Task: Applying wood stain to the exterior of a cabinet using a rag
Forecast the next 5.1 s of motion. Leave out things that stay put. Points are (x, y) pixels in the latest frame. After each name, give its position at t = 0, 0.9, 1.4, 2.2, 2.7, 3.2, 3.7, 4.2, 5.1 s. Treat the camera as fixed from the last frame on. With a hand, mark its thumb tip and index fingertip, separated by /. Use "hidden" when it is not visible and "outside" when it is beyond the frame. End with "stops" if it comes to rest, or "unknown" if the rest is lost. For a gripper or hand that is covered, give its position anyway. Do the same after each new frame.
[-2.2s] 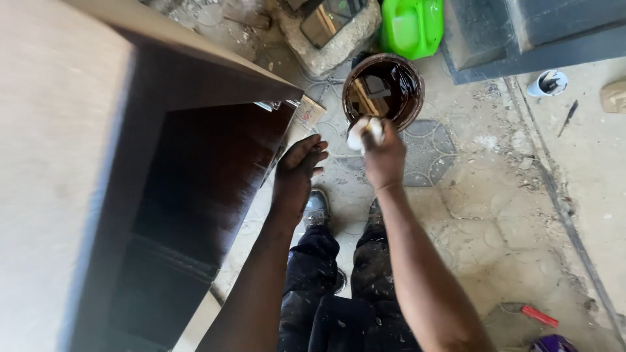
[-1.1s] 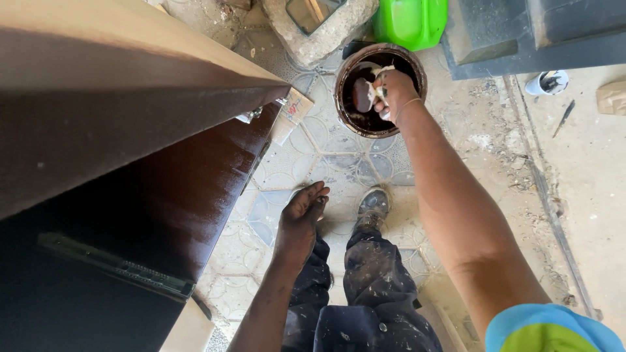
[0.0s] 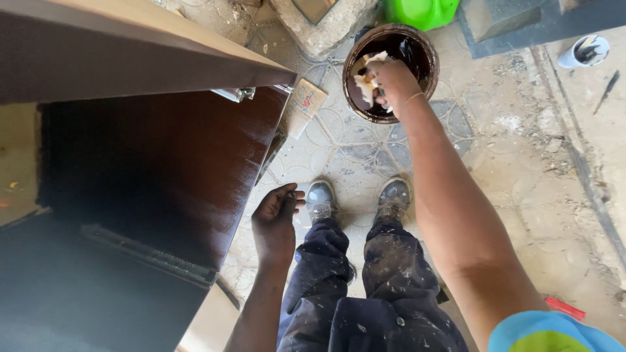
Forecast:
stain-soaked white rag pad: (367, 83) (295, 126) (287, 148) (285, 218) (302, 256) (330, 208) (249, 284) (312, 143) (242, 287)
left hand: (292, 197)/(295, 187) (241, 91)/(243, 83) (262, 89)/(247, 81) (141, 234)/(173, 206) (33, 332)/(68, 278) (102, 305)/(136, 251) (150, 285)/(173, 238) (192, 262)/(201, 248) (210, 262)/(209, 264)
right hand: (370, 63)/(362, 80) (288, 125)/(294, 117) (281, 151)/(285, 150) (281, 214)/(287, 207) (316, 238)/(307, 232) (316, 209)/(326, 195) (251, 288)/(242, 280) (317, 142)/(309, 139) (253, 270)/(250, 279)

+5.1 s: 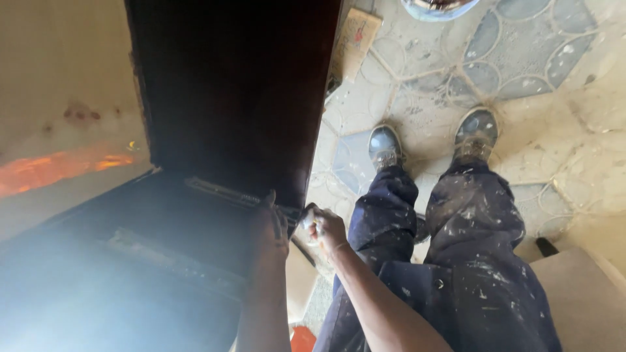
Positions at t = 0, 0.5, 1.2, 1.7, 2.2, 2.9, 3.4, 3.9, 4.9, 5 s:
stain-soaked white rag pad: (308, 225) (305, 209) (383, 1) outside outside outside outside hidden hidden hidden
wooden cabinet: (147, 166) (147, 166) (147, 166) (147, 166) (147, 166) (147, 166) (69, 103) (17, 181) outside outside
left hand: (273, 196)/(273, 200) (295, 242)/(288, 213) (274, 145)/(277, 141) (330, 38)/(322, 20) outside outside outside (169, 148)/(184, 102) outside outside
right hand: (317, 209)/(316, 217) (309, 185)/(304, 181) outside outside outside outside outside unknown

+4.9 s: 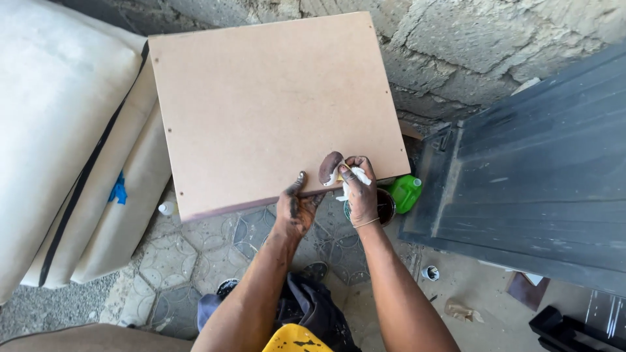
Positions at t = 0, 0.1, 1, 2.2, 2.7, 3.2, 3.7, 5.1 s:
stain-soaked white rag pad: (337, 172) (326, 172) (353, 163) (338, 254) (397, 262) (396, 236) (376, 214) (370, 210)
wooden cabinet: (277, 115) (274, 108) (256, 104) (242, 138) (317, 208) stops
left hand: (304, 170)/(309, 172) (292, 164)/(298, 169) (336, 158)/(326, 158) (288, 212)/(277, 214) (302, 248)/(309, 244) (374, 258)/(376, 252) (358, 224)/(360, 221) (355, 216)/(357, 213)
right hand: (342, 164)/(345, 164) (331, 164)/(334, 164) (360, 154)/(361, 152) (343, 245)/(341, 239) (404, 247)/(399, 253) (398, 228)/(399, 227) (376, 211)/(379, 206) (369, 205)/(370, 206)

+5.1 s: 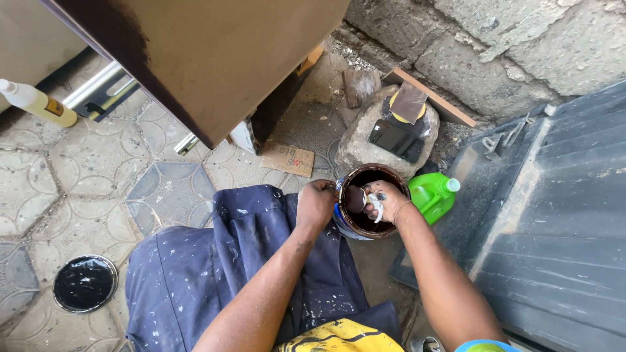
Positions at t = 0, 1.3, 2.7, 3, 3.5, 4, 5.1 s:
stain-soaked white rag pad: (362, 200) (369, 201) (249, 130) (237, 147) (263, 125) (265, 134) (284, 96)
left hand: (332, 190)/(338, 188) (332, 198)/(337, 197) (195, 141)/(193, 124) (201, 138)/(200, 120) (205, 137)/(197, 125) (296, 98)/(303, 81) (277, 72)/(277, 61)
right hand: (364, 190)/(365, 193) (370, 193)/(372, 196) (246, 131)/(249, 133) (243, 131)/(245, 132) (257, 120)/(259, 123) (263, 131)/(262, 128) (281, 96)/(284, 83)

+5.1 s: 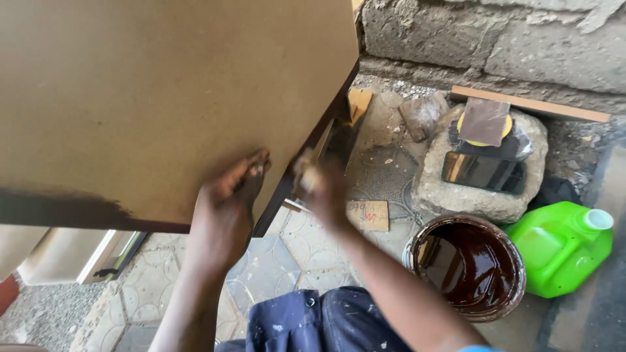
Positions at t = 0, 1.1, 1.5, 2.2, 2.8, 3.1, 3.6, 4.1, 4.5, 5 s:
stain-soaked white rag pad: (305, 171) (310, 136) (299, 233) (295, 205) outside outside outside (360, 108) (387, 242) (332, 259)
wooden cabinet: (171, 108) (171, 108) (171, 108) outside outside outside (70, 53) outside outside outside
left hand: (255, 170)/(265, 153) (213, 220)/(206, 238) (214, 217)/(205, 230) outside unknown
right hand: (304, 171)/(301, 159) (294, 142)/(313, 122) (289, 237)/(295, 232) (296, 201)/(304, 196) outside outside outside unknown

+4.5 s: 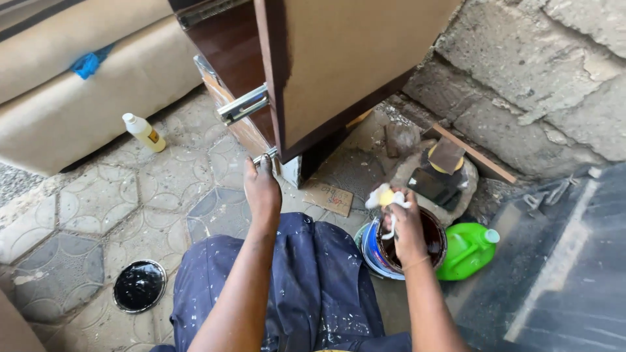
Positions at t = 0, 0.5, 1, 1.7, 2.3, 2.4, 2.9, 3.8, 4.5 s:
stain-soaked white rag pad: (387, 201) (367, 191) (405, 214) (396, 232) (402, 241) (402, 242) (404, 235) (380, 96) (315, 153)
metal drawer slide: (244, 105) (244, 105) (273, 110) hidden hidden hidden hidden hidden hidden
left hand: (266, 155)/(248, 155) (257, 141)/(207, 117) (305, 167)/(280, 134) (381, 232)/(388, 217) (376, 234)/(382, 231) (376, 234)/(382, 232) (373, 230)/(375, 226) outside outside
right hand: (390, 200)/(395, 187) (369, 189)/(376, 182) (404, 211)/(409, 208) (400, 229)/(397, 230) (403, 235)/(402, 233) (401, 234)/(401, 236) (403, 216)/(406, 224) (373, 102)/(372, 99) (318, 145)/(324, 137)

